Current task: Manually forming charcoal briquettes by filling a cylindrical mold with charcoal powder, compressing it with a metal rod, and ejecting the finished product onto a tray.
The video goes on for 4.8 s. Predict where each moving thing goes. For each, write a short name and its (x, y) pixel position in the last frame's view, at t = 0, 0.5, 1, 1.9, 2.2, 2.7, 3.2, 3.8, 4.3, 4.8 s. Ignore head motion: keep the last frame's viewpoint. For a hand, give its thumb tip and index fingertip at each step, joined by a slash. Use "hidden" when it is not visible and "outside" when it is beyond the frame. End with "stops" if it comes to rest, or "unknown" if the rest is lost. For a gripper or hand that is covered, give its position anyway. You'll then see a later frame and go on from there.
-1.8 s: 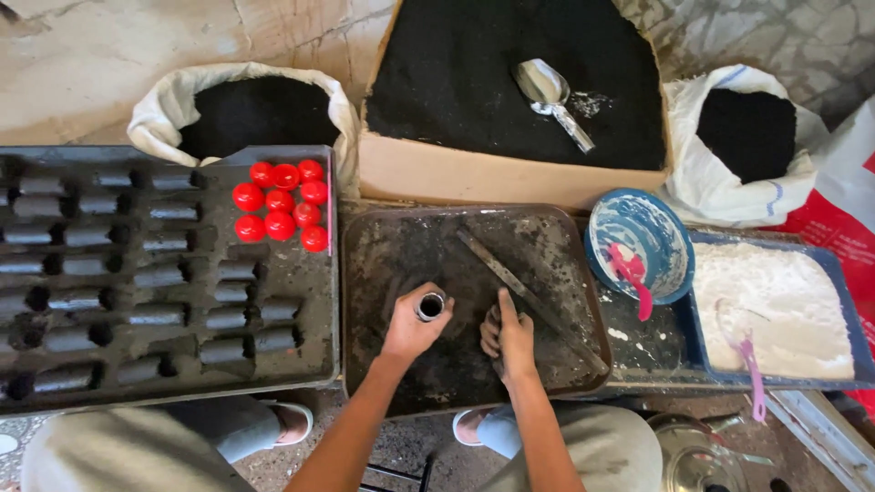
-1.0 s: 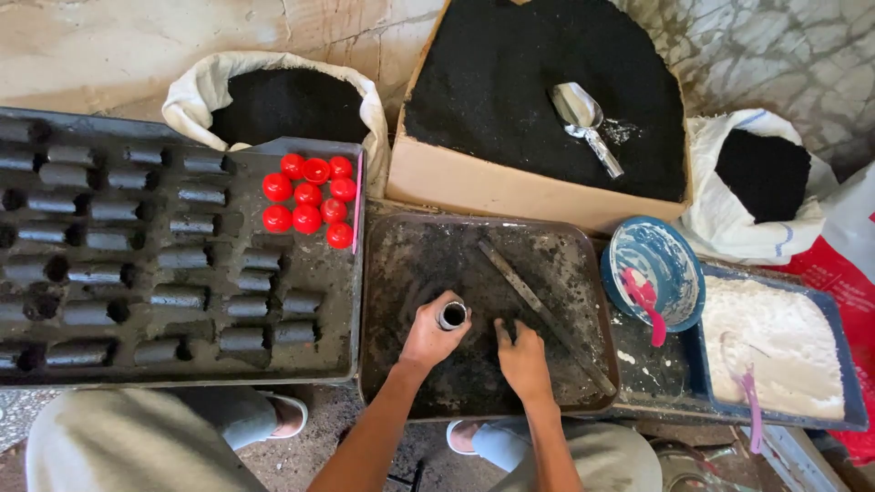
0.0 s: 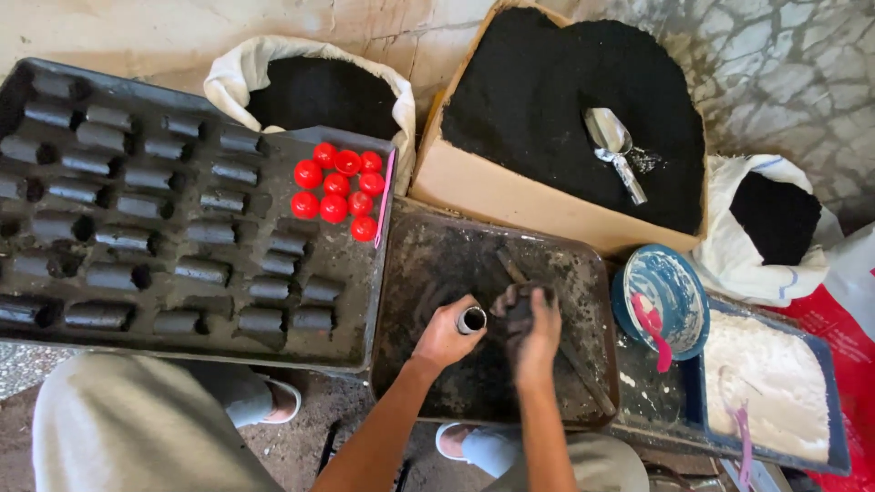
left hand: (485, 335)/(481, 320) (488, 328)/(485, 310) (488, 328)/(486, 315) (490, 320)/(481, 321) (491, 320)/(481, 321) (492, 322)/(480, 314) (489, 327)/(481, 298) (486, 330)/(467, 290) (482, 333)/(478, 306) (477, 330)/(473, 290)
right hand: (540, 284)/(525, 298) (470, 308)/(472, 295) (480, 318)/(477, 300) (512, 358)/(531, 339) (447, 382)/(476, 353) (438, 384)/(450, 360) (434, 391)/(442, 364) (467, 407)/(441, 375) (482, 361)/(483, 354) (471, 336)/(476, 309)

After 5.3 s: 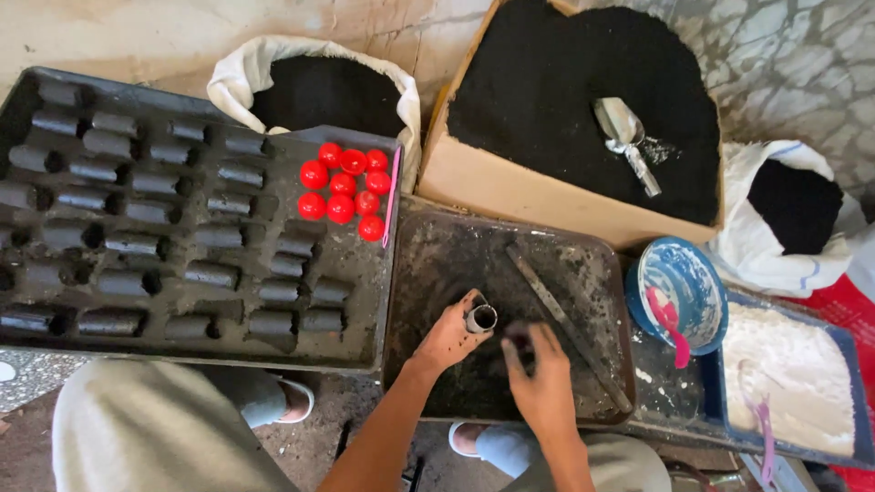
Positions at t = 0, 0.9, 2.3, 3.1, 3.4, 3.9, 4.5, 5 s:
left hand: (494, 331)/(479, 287) (497, 331)/(489, 293) (499, 327)/(492, 319) (498, 331)/(497, 308) (497, 331)/(493, 305) (495, 334)/(493, 315) stops
right hand: (501, 344)/(503, 339) (451, 412)/(436, 390) (488, 353)/(488, 317) (469, 413)/(457, 398) (474, 387)/(471, 379) (486, 332)/(502, 318) (489, 347)/(493, 329) (493, 356)/(496, 339)

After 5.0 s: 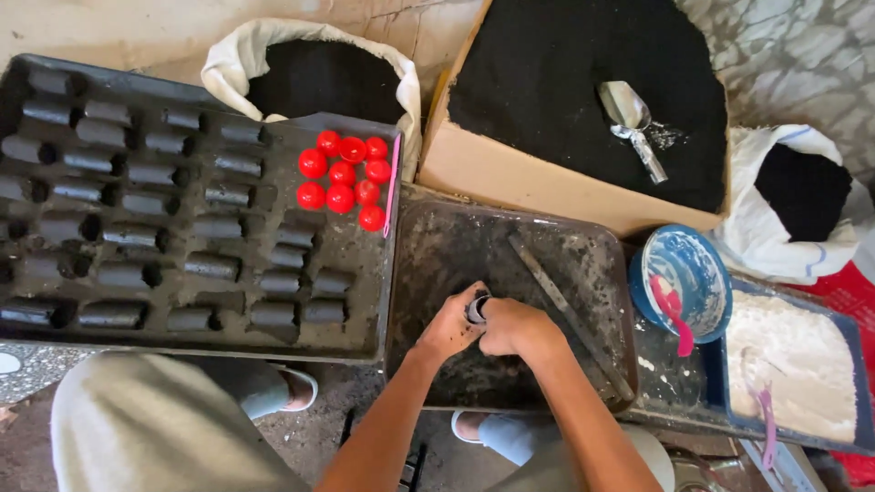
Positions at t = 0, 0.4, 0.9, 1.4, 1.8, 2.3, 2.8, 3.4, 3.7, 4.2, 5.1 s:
left hand: (492, 319)/(491, 307) (493, 324)/(487, 312) (496, 324)/(487, 304) (487, 325)/(487, 302) (488, 325)/(486, 304) (490, 327)/(488, 305) (493, 337)/(502, 288) (493, 324)/(487, 319) (498, 321)/(475, 324) stops

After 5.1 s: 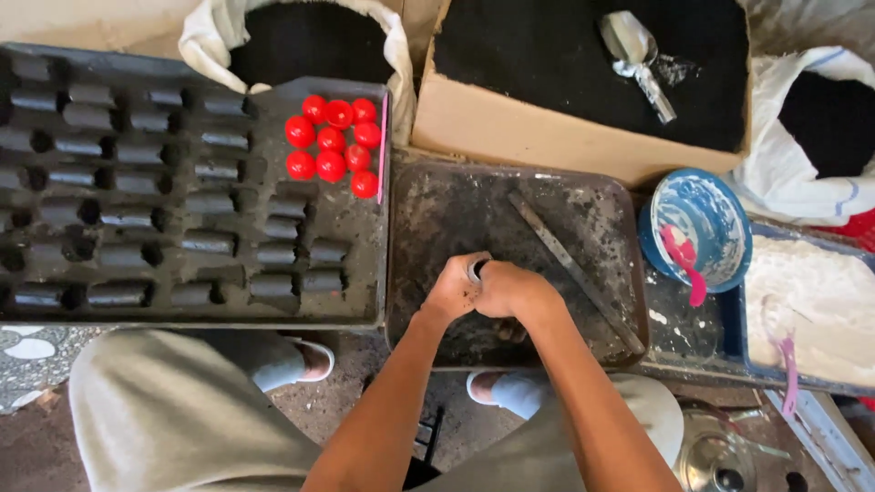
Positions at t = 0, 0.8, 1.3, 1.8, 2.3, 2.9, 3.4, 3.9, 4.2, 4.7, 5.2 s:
left hand: (495, 282)/(469, 280) (492, 279)/(468, 279) (495, 280)/(470, 280) (503, 275)/(496, 264) (506, 274)/(491, 278) (497, 277)/(486, 283) (491, 278)/(490, 274) (490, 275)/(472, 278) (494, 277)/(476, 282) (496, 278)/(480, 282) (494, 279)/(485, 282)
right hand: (483, 302)/(492, 281) (478, 298)/(490, 272) (488, 300)/(500, 296) (480, 332)/(489, 332) (459, 362)/(446, 350) (497, 282)/(503, 278) (489, 292)/(487, 272) (485, 297)/(497, 292) (480, 302)/(493, 285) (491, 304)/(498, 296) (490, 295)/(496, 286)

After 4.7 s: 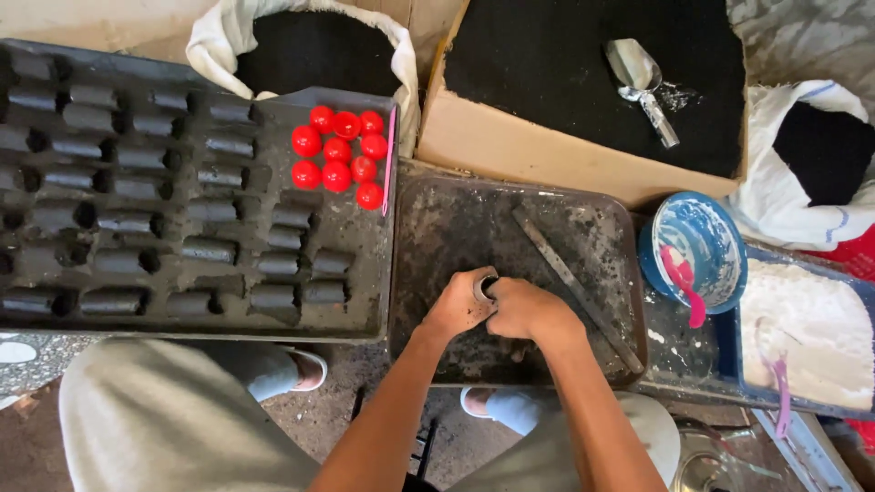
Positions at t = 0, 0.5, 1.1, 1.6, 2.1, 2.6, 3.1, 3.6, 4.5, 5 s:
right hand: (498, 324)/(503, 315) (496, 315)/(500, 305) (491, 320)/(503, 313) (480, 317)/(502, 307) stops

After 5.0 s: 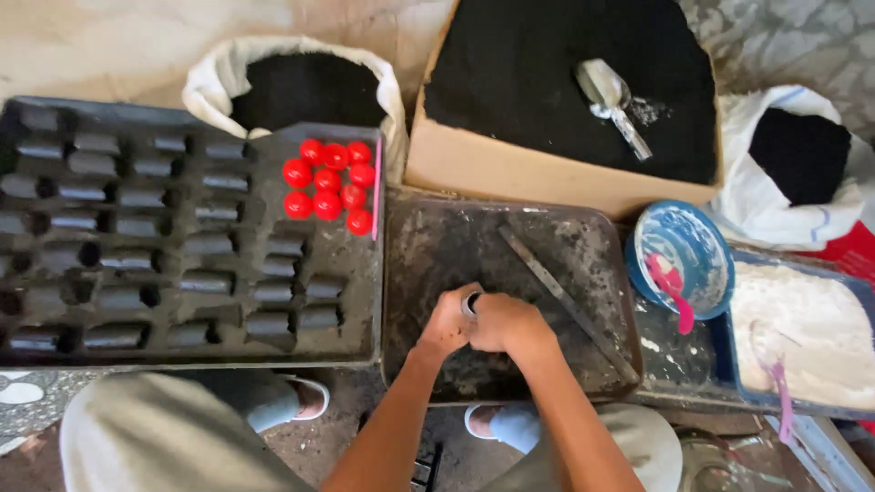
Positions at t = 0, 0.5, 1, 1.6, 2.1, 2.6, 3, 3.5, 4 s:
long dark metal rod: (567, 302) (567, 302) (561, 295) (551, 293) (598, 270) (538, 308) (523, 348) (510, 277) (541, 274)
left hand: (480, 304)/(481, 306) (491, 309)/(482, 305) (492, 311)/(483, 308) (491, 312)/(484, 307) (490, 313)/(485, 301) (490, 311)/(483, 289) (492, 316)/(482, 289) (490, 305)/(481, 308) (498, 304)/(486, 291)
right hand: (467, 329)/(485, 323) (583, 339)/(596, 326) (594, 344)/(608, 334) (528, 278)/(540, 265) (682, 223)/(660, 277) (637, 275)/(642, 335) (572, 315)/(578, 359) (499, 256)/(528, 312) (505, 253)/(530, 308)

